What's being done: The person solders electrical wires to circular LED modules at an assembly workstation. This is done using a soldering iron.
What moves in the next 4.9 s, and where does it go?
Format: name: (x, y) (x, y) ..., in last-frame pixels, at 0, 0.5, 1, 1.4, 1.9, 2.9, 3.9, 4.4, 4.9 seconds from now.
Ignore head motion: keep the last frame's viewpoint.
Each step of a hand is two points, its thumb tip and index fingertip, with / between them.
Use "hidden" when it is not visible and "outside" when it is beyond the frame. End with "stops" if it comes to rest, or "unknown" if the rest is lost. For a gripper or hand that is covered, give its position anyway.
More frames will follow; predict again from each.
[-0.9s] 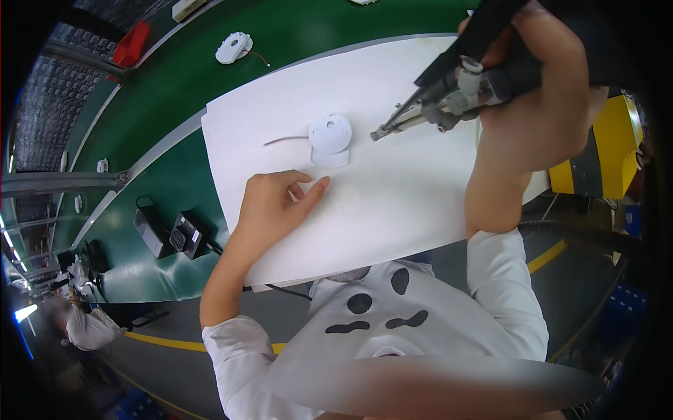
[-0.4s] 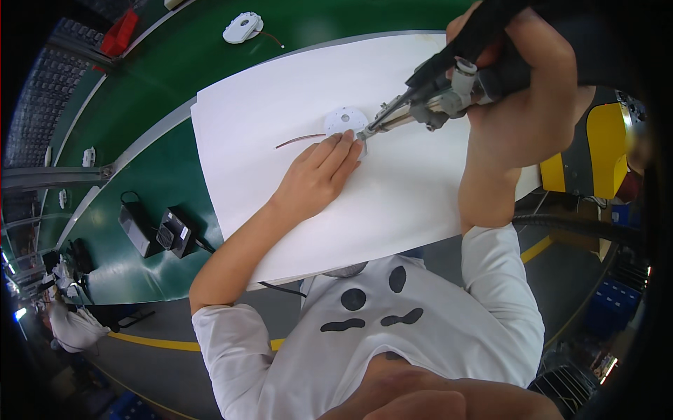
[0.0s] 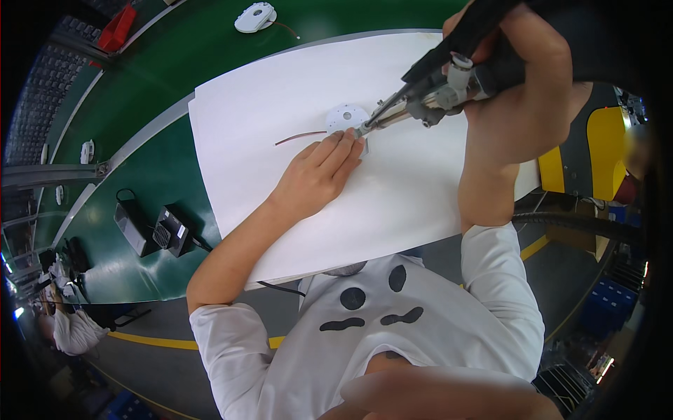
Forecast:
handheld power tool with metal tip: (465, 82) (432, 84) (483, 79) (464, 90) (465, 91) (536, 75) (522, 92) (488, 78) (464, 70)
round white LED module with wire: (347, 124) (346, 124) (371, 135) (379, 143) (376, 145) (320, 45) outside stops
round white LED module with wire: (256, 18) (256, 18) (256, 18) (256, 18) (256, 18) (256, 18) (256, 18) (362, 115) (351, 110)
left hand: (352, 160)/(360, 140) (350, 163)/(359, 143) (357, 169)/(371, 154) (360, 170)/(373, 157) (359, 171)/(373, 157) (315, 77)/(322, 59) (329, 152)/(326, 146) (363, 150)/(369, 127) (363, 151)/(368, 128)
right hand: outside outside (539, 2)/outside (501, 4)/(469, 11) (490, 33)/(482, 16) (590, 44)/(588, 31) (574, 14)/outside outside outside

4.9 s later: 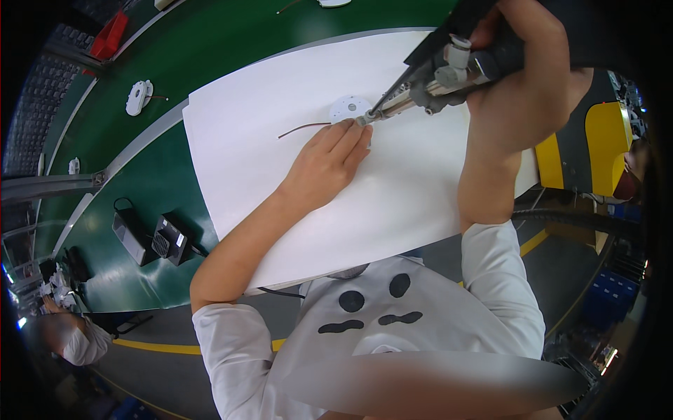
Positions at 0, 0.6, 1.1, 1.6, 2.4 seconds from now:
handheld power tool with metal tip: (467, 71) (506, 79) (459, 85) (445, 85) (499, 80)
round white LED module with wire: (351, 114) (364, 120) (350, 123) (344, 125) (384, 141)
left hand: (362, 153)/(366, 130) (361, 154)/(369, 137) (357, 157)/(364, 139) (355, 157)/(361, 139) (362, 169)/(380, 155)
right hand: outside (552, 27)/(532, 9) outside outside (559, 5)/outside

